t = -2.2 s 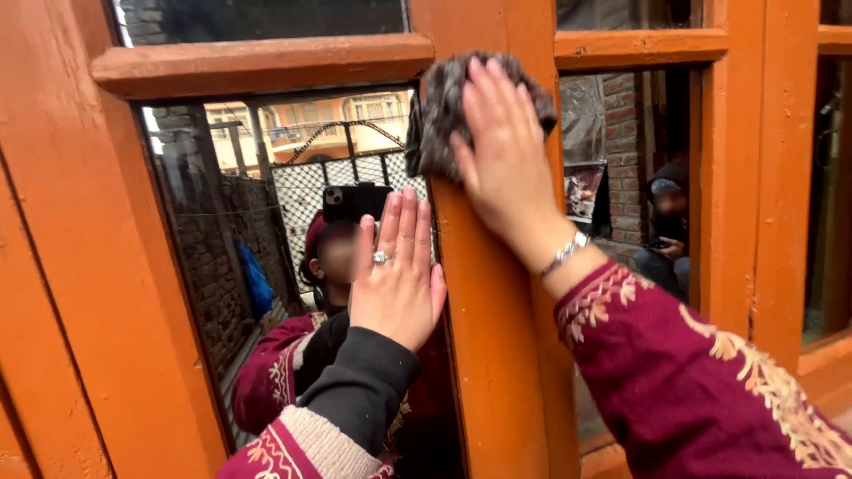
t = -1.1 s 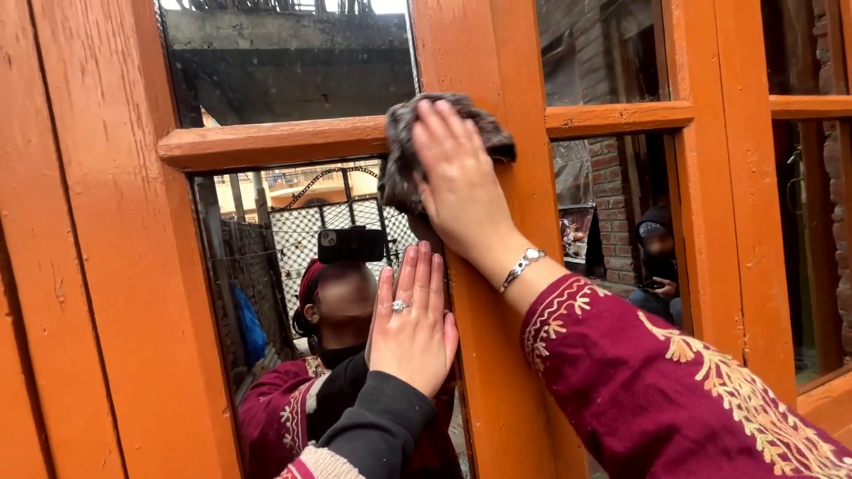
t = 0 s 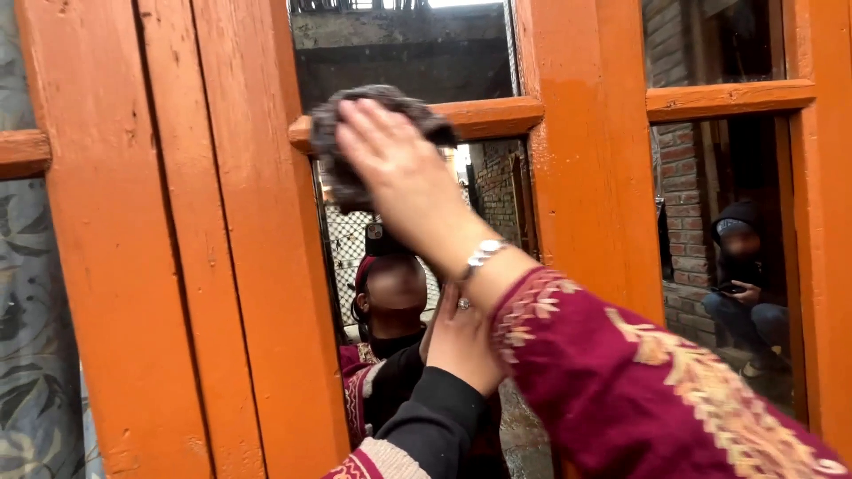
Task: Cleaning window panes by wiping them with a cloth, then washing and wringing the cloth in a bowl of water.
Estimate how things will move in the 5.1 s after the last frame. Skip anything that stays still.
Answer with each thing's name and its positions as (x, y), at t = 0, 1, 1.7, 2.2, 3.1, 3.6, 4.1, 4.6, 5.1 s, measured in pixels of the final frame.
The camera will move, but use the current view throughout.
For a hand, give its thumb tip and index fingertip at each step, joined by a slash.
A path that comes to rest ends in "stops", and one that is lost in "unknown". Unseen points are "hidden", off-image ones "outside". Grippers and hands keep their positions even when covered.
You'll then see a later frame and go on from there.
dark gray fuzzy cloth: (370, 138) (526, 297) outside outside outside outside outside outside outside
left hand: (519, 332)/(504, 286) (517, 341)/(507, 269) outside outside outside outside outside outside outside
right hand: (395, 163)/(345, 123) (547, 300)/(542, 263) outside/(685, 477) outside outside outside outside outside outside

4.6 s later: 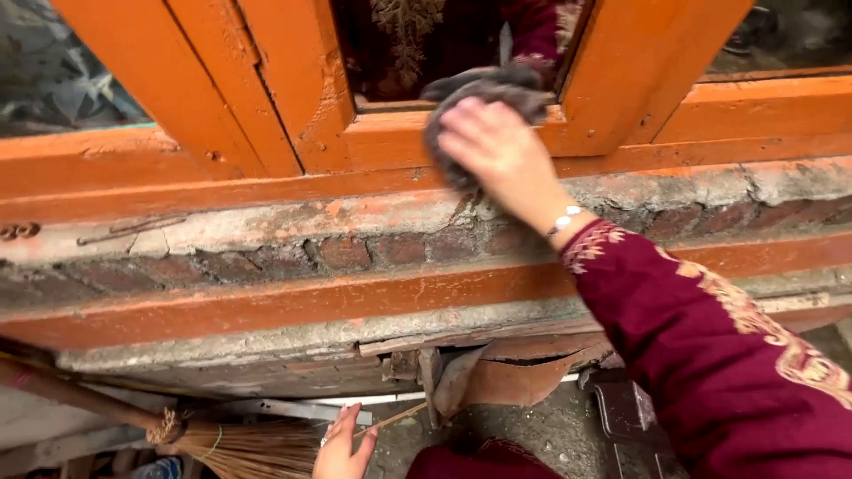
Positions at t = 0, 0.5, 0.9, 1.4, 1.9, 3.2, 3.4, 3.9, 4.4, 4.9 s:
dark gray fuzzy cloth: (479, 126) (442, 125) (446, 143) (388, 133) (280, 136) (352, 103) (318, 109) (417, 93) (460, 87) (473, 88)
left hand: (373, 427)/(358, 404) (398, 453)/(374, 430) (416, 455)/(389, 437) (366, 424)/(347, 405) (271, 386)/(263, 365) (276, 375)/(271, 355) (297, 372)/(291, 352) (345, 364)/(337, 341) (363, 368)/(355, 347) (370, 367)/(360, 342)
right hand: (473, 151)/(446, 138) (443, 159)/(406, 152) (469, 181)/(425, 177) (413, 176)/(366, 173) (303, 178)/(249, 169) (346, 134)/(321, 102) (321, 139)/(287, 107) (414, 123)/(396, 90) (454, 109)/(440, 94) (462, 113)/(450, 95)

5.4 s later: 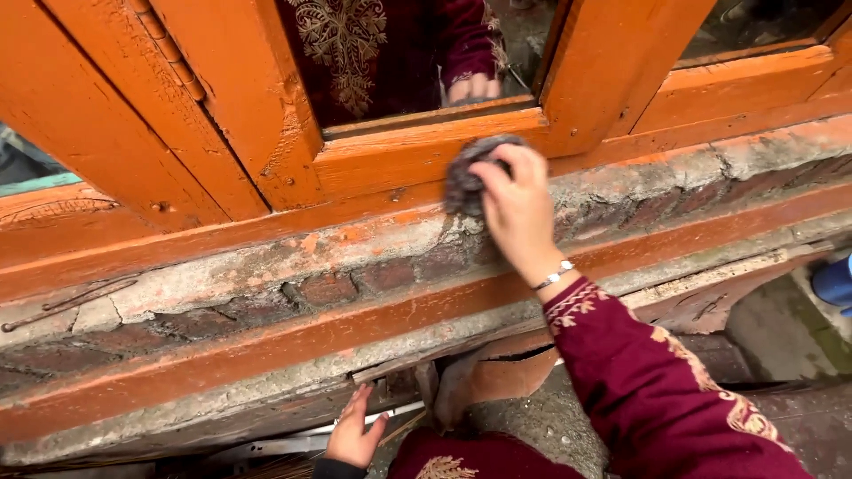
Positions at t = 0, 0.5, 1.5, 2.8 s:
dark gray fuzzy cloth: (485, 173) (553, 161) (697, 41) (595, 33)
left hand: (383, 413)/(370, 387) (402, 408)/(387, 383) (483, 355)/(461, 337) (423, 374)/(403, 353)
right hand: (496, 181)/(481, 166) (566, 166)/(551, 150) (707, 54)/(696, 35) (592, 71)/(580, 21)

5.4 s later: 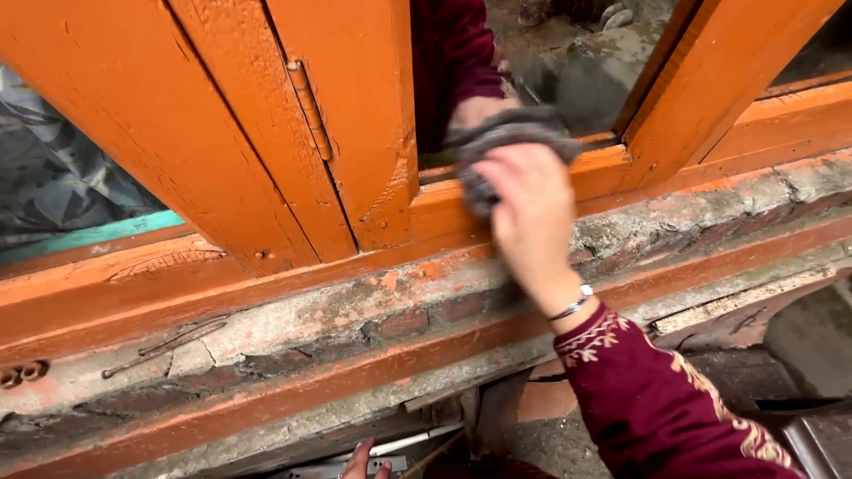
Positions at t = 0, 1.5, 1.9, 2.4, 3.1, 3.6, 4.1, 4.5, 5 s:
dark gray fuzzy cloth: (511, 160) (520, 201) (541, 198) (498, 205) (457, 224) (465, 223) (474, 220) (470, 209) (578, 191)
left hand: (386, 463)/(371, 435) outside/(390, 448) outside/(403, 458) outside/(391, 443) (395, 469)/(385, 470) (394, 478)/(389, 477) outside outside outside
right hand: (510, 196)/(480, 166) (513, 227)/(494, 202) (522, 211)/(509, 199) (476, 236)/(464, 204) (457, 227)/(432, 206) (452, 227)/(433, 211) (465, 224)/(445, 206) (473, 214)/(445, 194) (568, 200)/(542, 180)

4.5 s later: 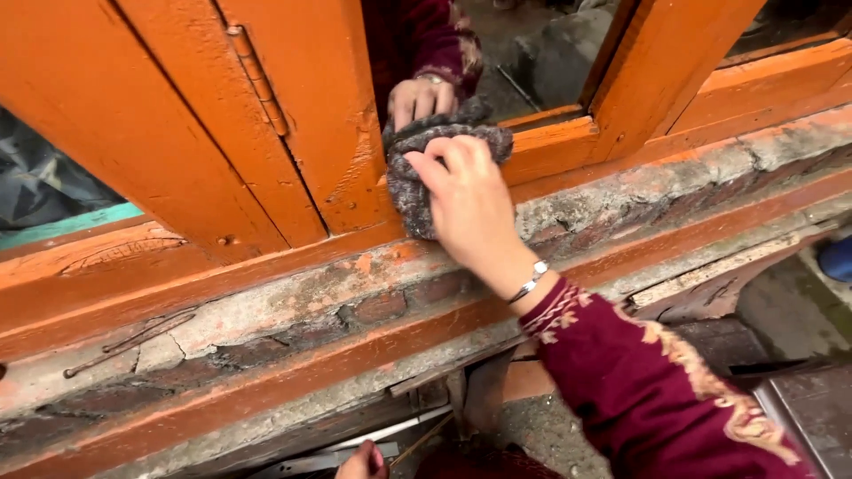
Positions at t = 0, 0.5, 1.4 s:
dark gray fuzzy cloth: (439, 170) (548, 147) (711, 175)
left hand: (384, 467)/(376, 465) (427, 466)/(422, 472) outside
right hand: (442, 175)/(413, 156) (539, 156)/(511, 137) (710, 204)/(678, 195)

